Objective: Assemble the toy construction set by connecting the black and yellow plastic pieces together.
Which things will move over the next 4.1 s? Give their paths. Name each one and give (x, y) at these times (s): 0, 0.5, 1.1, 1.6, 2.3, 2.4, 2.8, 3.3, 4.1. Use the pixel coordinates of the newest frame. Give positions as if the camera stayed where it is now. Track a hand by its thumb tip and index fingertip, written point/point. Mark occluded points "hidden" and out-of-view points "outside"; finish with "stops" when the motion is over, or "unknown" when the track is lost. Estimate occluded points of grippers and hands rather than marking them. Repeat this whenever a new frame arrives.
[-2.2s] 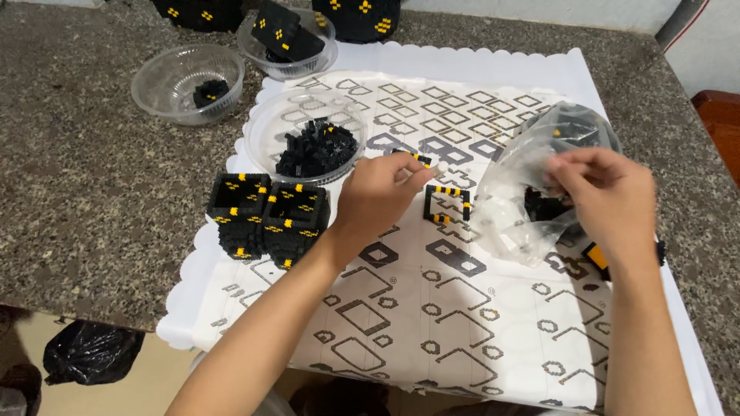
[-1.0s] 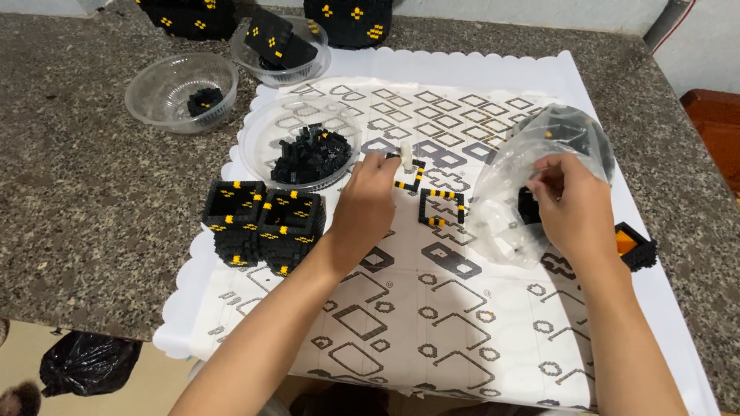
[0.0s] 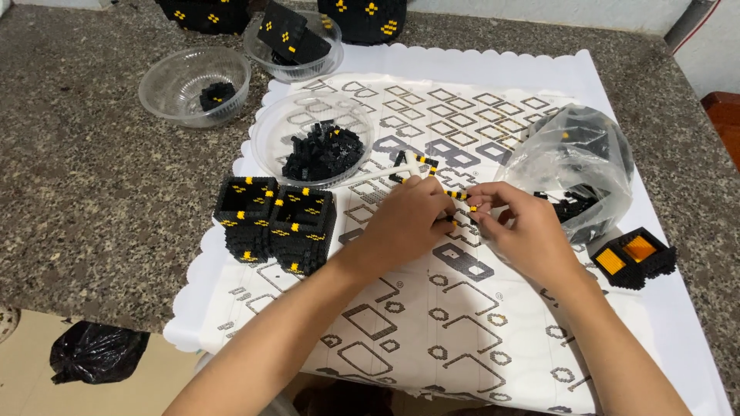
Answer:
black and yellow square brick frame: (457, 209) (464, 204) (464, 189) (465, 195) (464, 197) (465, 184) (473, 163) (481, 169) (478, 170)
left hand: (452, 225)/(450, 213) (457, 211)/(463, 203) (465, 208)/(463, 204) (460, 206)/(457, 205) (446, 206)/(449, 203) (452, 198)/(453, 195) (456, 187)/(442, 170) (470, 193)/(471, 186) (470, 193)/(472, 184)
right hand: (478, 217)/(468, 198) (481, 213)/(467, 192) (468, 214)/(467, 188) (490, 202)/(492, 176) (503, 189)/(495, 181) (507, 184)/(500, 176) (492, 191)/(489, 182) (481, 201)/(483, 180) (482, 202)/(483, 180)

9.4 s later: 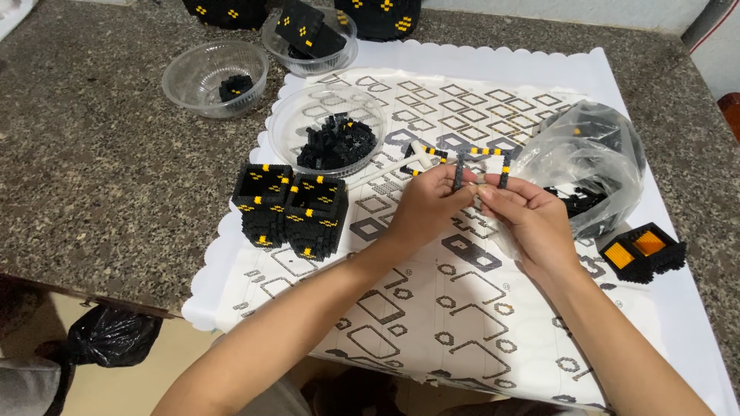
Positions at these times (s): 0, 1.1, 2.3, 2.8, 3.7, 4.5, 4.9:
black and yellow square brick frame: (482, 170) (468, 199) (466, 199) (471, 197) (466, 203) (461, 209) (461, 209)
small white plastic hammer: (391, 166) (456, 197) (442, 173) (437, 186) (442, 171) (442, 183) (445, 183)
left hand: (474, 190)/(471, 180) (461, 196)/(465, 197) (458, 173)/(457, 177) (449, 188)/(455, 179) (464, 171)/(462, 163) (463, 166)/(467, 161) (468, 169)/(472, 162)
right hand: (478, 191)/(482, 180) (495, 212)/(478, 195) (493, 213)/(478, 198) (491, 214)/(487, 182) (489, 218)/(482, 186) (480, 222)/(476, 184) (478, 227)/(485, 181)

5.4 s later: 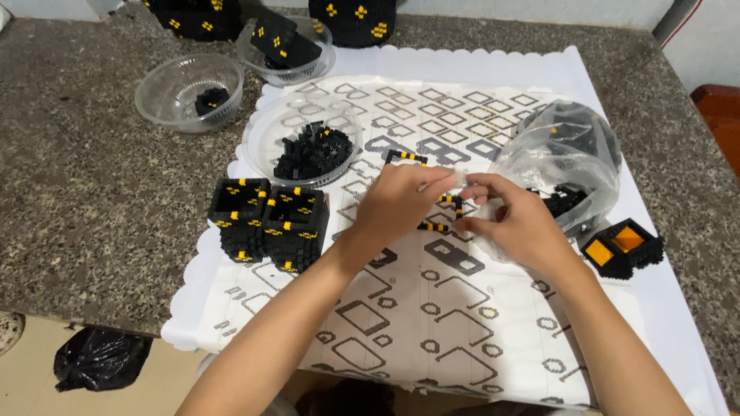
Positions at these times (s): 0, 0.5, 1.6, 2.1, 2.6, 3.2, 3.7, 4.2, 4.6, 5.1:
black and yellow square brick frame: (442, 214) (445, 216) (441, 210) (448, 205) (453, 199) (451, 191) (456, 186) (456, 186) (449, 178) (453, 182)
small white plastic hammer: (439, 183) (449, 189) (429, 204) (407, 161) (393, 169) (357, 176) (357, 176) (357, 176) hidden hidden
clear plastic bag of black bricks: (557, 174) (557, 174) (557, 174) (557, 174) (557, 174) (557, 174) (557, 174) (557, 174) (544, 186) (551, 189)
left hand: (449, 179)/(454, 175) (465, 185)/(450, 185) (439, 212)/(437, 203) (390, 169)/(412, 152) (397, 174)/(400, 168) (436, 184)/(436, 178) (435, 177)/(433, 163) (435, 180)/(432, 164) (432, 176)/(425, 160) (437, 177)/(430, 165)
right hand: (457, 229)/(466, 185) (462, 233)/(469, 186) (462, 228)/(462, 180) (469, 226)/(470, 176) (474, 220)/(473, 173) (477, 214)/(478, 170) (464, 209)/(461, 188) (471, 193)/(463, 187) (540, 159)/(537, 165) (575, 176)/(577, 126)

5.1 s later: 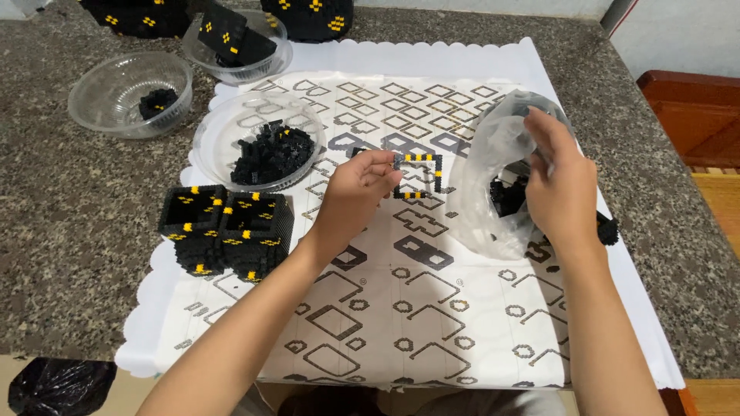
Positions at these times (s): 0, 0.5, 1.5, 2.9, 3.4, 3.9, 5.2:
clear plastic bag of black bricks: (511, 177) (519, 171) (509, 178) (522, 170) (532, 175) stops
left hand: (401, 171)/(394, 159) (402, 174)/(397, 163) (401, 170)/(395, 158) (383, 159)/(381, 152) (389, 164)/(387, 154) (396, 163)/(395, 154) (420, 191)/(413, 167)
right hand: (533, 163)/(531, 114) (515, 173)/(503, 144) (498, 183)/(509, 141) (453, 207)/(447, 179) (489, 186)/(492, 186) (435, 208)/(433, 190) (438, 203)/(433, 187)

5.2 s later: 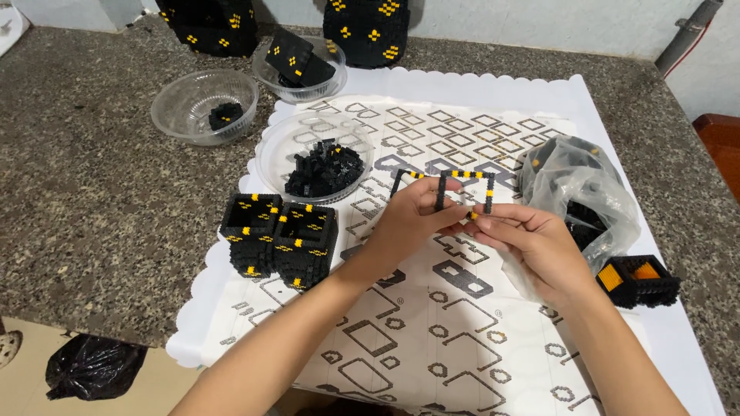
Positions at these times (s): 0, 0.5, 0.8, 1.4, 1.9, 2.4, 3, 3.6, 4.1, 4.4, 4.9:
black and yellow square brick frame: (465, 194) (465, 196) (466, 195) (466, 196) (467, 196) (467, 196) (469, 206) (458, 217) (459, 225) stops
small white plastic hammer: (376, 188) (376, 188) (376, 188) (376, 188) (376, 188) (376, 188) (376, 188) (404, 184) (457, 220) (449, 225) (449, 216)
left hand: (466, 213)/(459, 190) (463, 213)/(460, 189) (463, 213)/(460, 189) (463, 214)/(459, 189) (464, 216)/(459, 189) (464, 215)/(460, 191) (463, 212)/(459, 205) (401, 196)/(398, 184) (459, 225)/(459, 225) (450, 229)/(453, 230) (454, 222)/(457, 220)
right hand: (482, 227)/(478, 211) (483, 225)/(476, 210) (485, 225)/(478, 211) (484, 226)/(477, 211) (485, 225)/(475, 209) (481, 230)/(473, 209) (477, 230)/(470, 213) (466, 240)/(481, 199) (478, 247)/(473, 204) (480, 250)/(469, 204) (489, 241)/(473, 203)

